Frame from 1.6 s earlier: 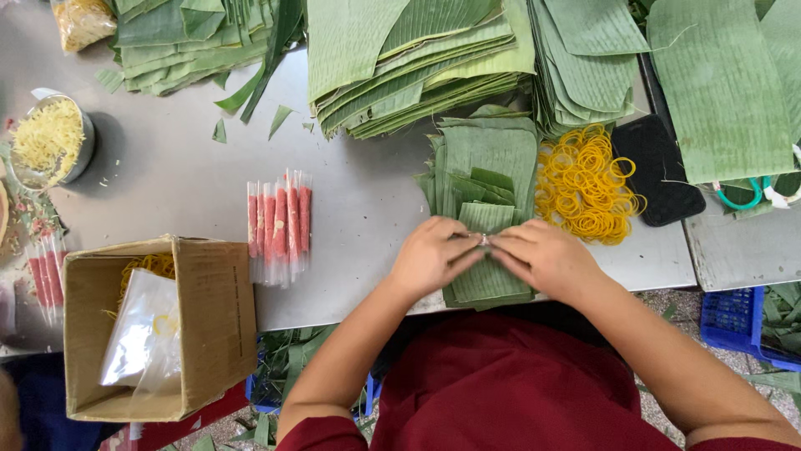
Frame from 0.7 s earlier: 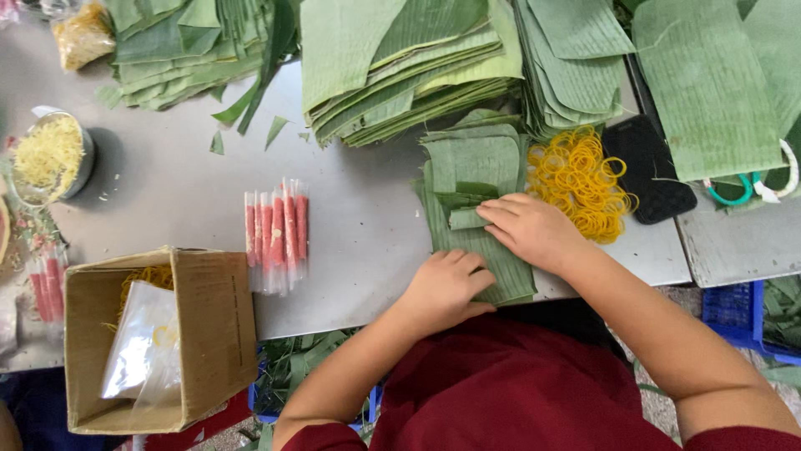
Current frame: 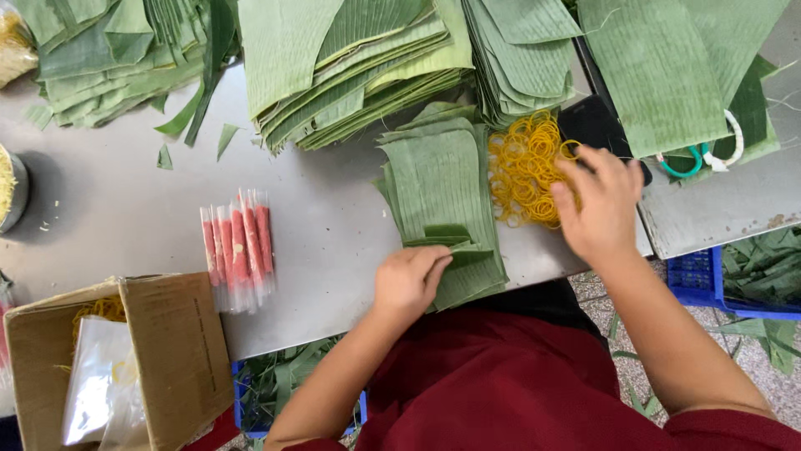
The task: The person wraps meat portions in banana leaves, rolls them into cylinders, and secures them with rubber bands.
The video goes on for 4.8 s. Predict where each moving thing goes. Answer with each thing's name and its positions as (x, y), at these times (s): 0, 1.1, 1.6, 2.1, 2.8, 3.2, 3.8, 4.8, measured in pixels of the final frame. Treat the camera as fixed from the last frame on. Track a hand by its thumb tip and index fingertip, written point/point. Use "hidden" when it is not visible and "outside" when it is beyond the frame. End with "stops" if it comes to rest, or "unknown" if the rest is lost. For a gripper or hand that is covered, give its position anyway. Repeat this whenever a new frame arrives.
banana leaf roll: (453, 254) (446, 233) (440, 212) (435, 190) (428, 221) (441, 266) (445, 278) (478, 295)
left hand: (449, 265)/(445, 258) (441, 249)/(436, 233) (436, 224)/(430, 206) (433, 203)/(425, 181) (431, 238)/(426, 200) (442, 276)/(439, 230) (454, 307)/(441, 237) (472, 313)/(478, 260)
right hand: (544, 194)/(553, 173) (455, 251)/(447, 230) (454, 221)/(446, 196) (450, 203)/(446, 176) (447, 234)/(435, 192) (459, 307)/(436, 252) (448, 317)/(429, 277) (484, 267)/(473, 262)

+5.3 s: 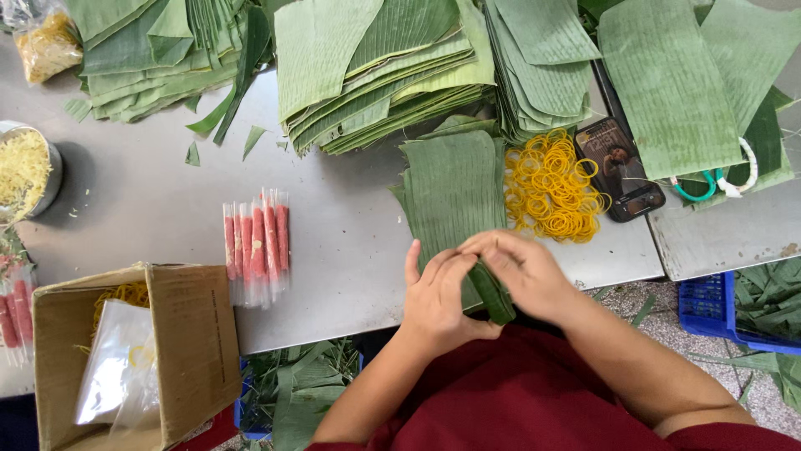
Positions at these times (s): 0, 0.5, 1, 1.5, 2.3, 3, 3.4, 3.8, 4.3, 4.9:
banana leaf roll: (491, 292) (450, 274) (455, 253) (400, 225) (422, 252) (328, 252) stops
pale green banana leaf: (320, 50) (320, 50) (320, 50) (320, 50) (320, 50) (310, 66) (316, 179) (406, 196) (414, 205) (328, 210)
yellow rubber band: hidden hidden (482, 219) (429, 257) (443, 253) hidden hidden hidden hidden hidden
left hand: (500, 319)/(467, 257) (472, 316)/(434, 237) (468, 287)/(443, 213) (404, 241)/(419, 202) (450, 291)/(414, 209) (353, 280)/(329, 228) (290, 214)/(317, 193) (385, 232)/(399, 224) (401, 231)/(424, 206) (325, 216)/(354, 217)
right hand: (489, 245)/(479, 246) (537, 181)/(542, 175) (483, 242)/(470, 244) (458, 286)/(454, 277) (444, 259)/(428, 239) (324, 105)/(321, 97) (378, 217)/(366, 211) (469, 193)/(468, 197) (455, 222)/(444, 202) (454, 276)/(448, 256)

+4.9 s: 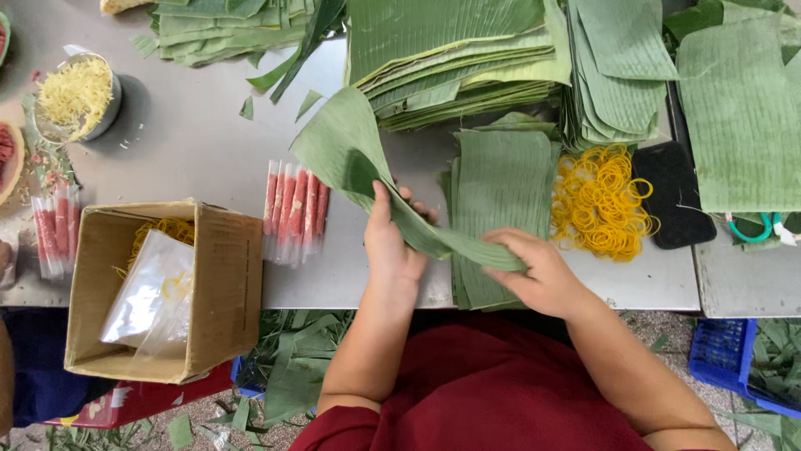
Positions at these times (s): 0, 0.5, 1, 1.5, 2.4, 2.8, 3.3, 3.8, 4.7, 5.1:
pale green banana leaf: (376, 182) (282, 185) (429, 177) (116, 191) hidden hidden hidden hidden hidden hidden
small dark banana leaf piece: hidden hidden hidden hidden (489, 277) (531, 192) (492, 225) (499, 220) (500, 214) hidden
pink meat stick in plastic: hidden hidden hidden hidden hidden hidden (316, 190) (460, 231) (496, 231) hidden
left hand: (375, 185)/(402, 192) (331, 181)/(348, 179) (430, 214)/(450, 215) (237, 248)/(248, 241) (479, 270)/(471, 255) (396, 316)/(396, 307) (322, 184)/(307, 183) (454, 231)/(465, 217) (486, 247)/(487, 228) (488, 242)/(488, 222)
right hand: (492, 268)/(489, 248) (533, 276)/(527, 278) (455, 272)/(469, 295) (407, 323)/(386, 260) (483, 251)/(499, 248) (537, 180)/(528, 175) (471, 261)/(466, 235) (498, 249)/(496, 243) (508, 251)/(507, 231) (511, 242)/(510, 222)

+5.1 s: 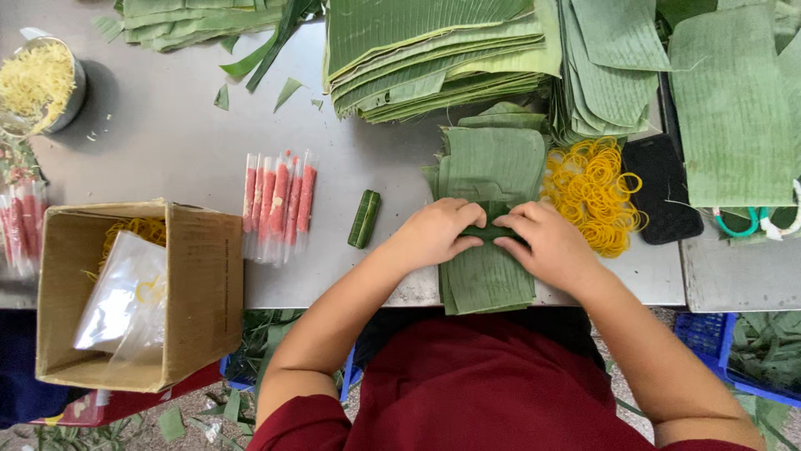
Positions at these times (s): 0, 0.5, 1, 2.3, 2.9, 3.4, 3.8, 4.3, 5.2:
banana leaf roll: (488, 231) (485, 232) (490, 276) (495, 268) (499, 250) (494, 248) (496, 231) (499, 185) (471, 240)
left hand: (478, 243)/(478, 223) (482, 326)/(482, 303) (463, 327)/(472, 314) (488, 281)/(487, 261) (487, 251)/(488, 240) (488, 257)/(489, 240) (489, 237)/(489, 221) (494, 200)/(497, 170) (484, 249)/(482, 224)
right hand: (502, 243)/(500, 222) (497, 256)/(493, 236) (506, 311)/(495, 272) (501, 282)/(500, 256) (593, 199)/(617, 184) (511, 268)/(510, 241) (505, 246)/(503, 225) (520, 205)/(513, 176) (487, 281)/(475, 239)

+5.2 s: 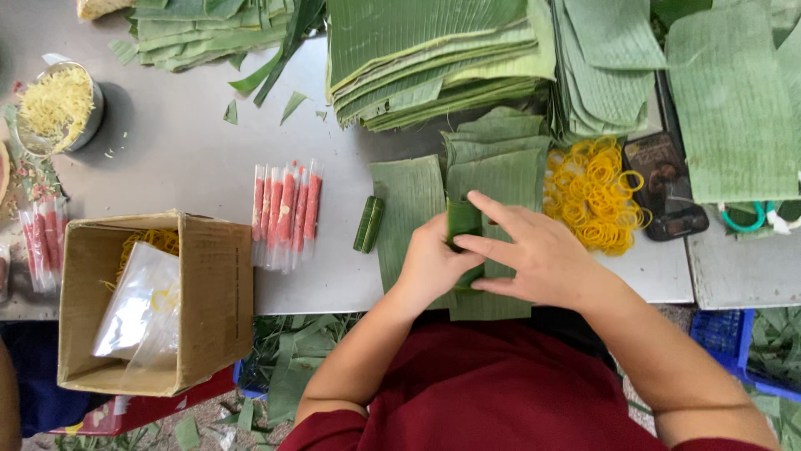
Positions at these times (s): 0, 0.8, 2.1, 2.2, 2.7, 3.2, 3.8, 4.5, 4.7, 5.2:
banana leaf roll: (466, 241) (484, 289) (525, 301) (526, 294) (457, 265) (496, 271) (475, 252) (469, 278) (471, 256) (431, 241)
yellow rubber band: hidden hidden hidden hidden hidden (539, 244) (475, 255) (472, 281) (467, 258) (416, 246)
left hand: (480, 249)/(477, 224) (476, 300)/(491, 242) (525, 326)/(519, 255) (531, 318)/(518, 251) (478, 303)/(443, 223) (496, 317)/(492, 230) (482, 294)/(463, 214) (500, 296)/(447, 239) (493, 297)/(450, 213) (456, 275)/(399, 205)
right hand: (482, 280)/(467, 239) (477, 311)/(463, 277) (522, 261)/(518, 261) (527, 248)/(524, 247) (614, 196)/(618, 193) (551, 237)/(549, 230) (492, 304)/(505, 303) (504, 278)/(489, 233) (494, 295)/(470, 263) (442, 284)/(431, 266)

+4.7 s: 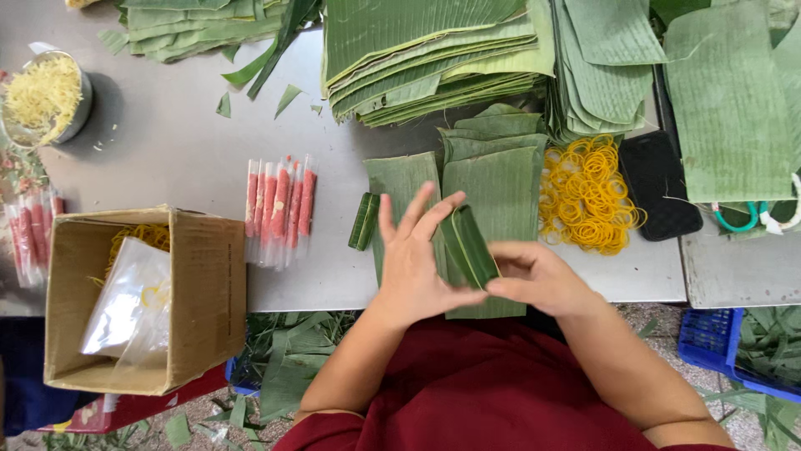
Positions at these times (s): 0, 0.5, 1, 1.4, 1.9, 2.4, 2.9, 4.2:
banana leaf roll: (469, 248) (429, 233) (399, 289) (339, 213) (324, 219) stops
rectangular banana leaf sheet: (403, 207) (403, 207) (403, 207) (403, 207) (387, 227) (427, 258) (472, 255) (472, 255)
large glossy green banana leaf: (423, 25) (423, 25) (423, 25) (423, 25) (408, 18) outside (444, 118) (496, 38)
yellow rubber band: (466, 251) (415, 238) (399, 290) hidden hidden hidden hidden hidden
left hand: (492, 289)/(450, 204) (455, 267)/(399, 195) (400, 329)/(390, 233) (353, 250)/(330, 200) (411, 312)/(411, 257) (440, 302)/(450, 276) (396, 169)/(424, 152) (465, 254)/(467, 237)
right hand: (493, 288)/(468, 255) (440, 276)/(430, 258) (436, 230)/(423, 241) (391, 46)/(397, 26) (394, 71)/(397, 30) outside/(461, 1) (502, 181)/(475, 176) (478, 204)/(475, 168)

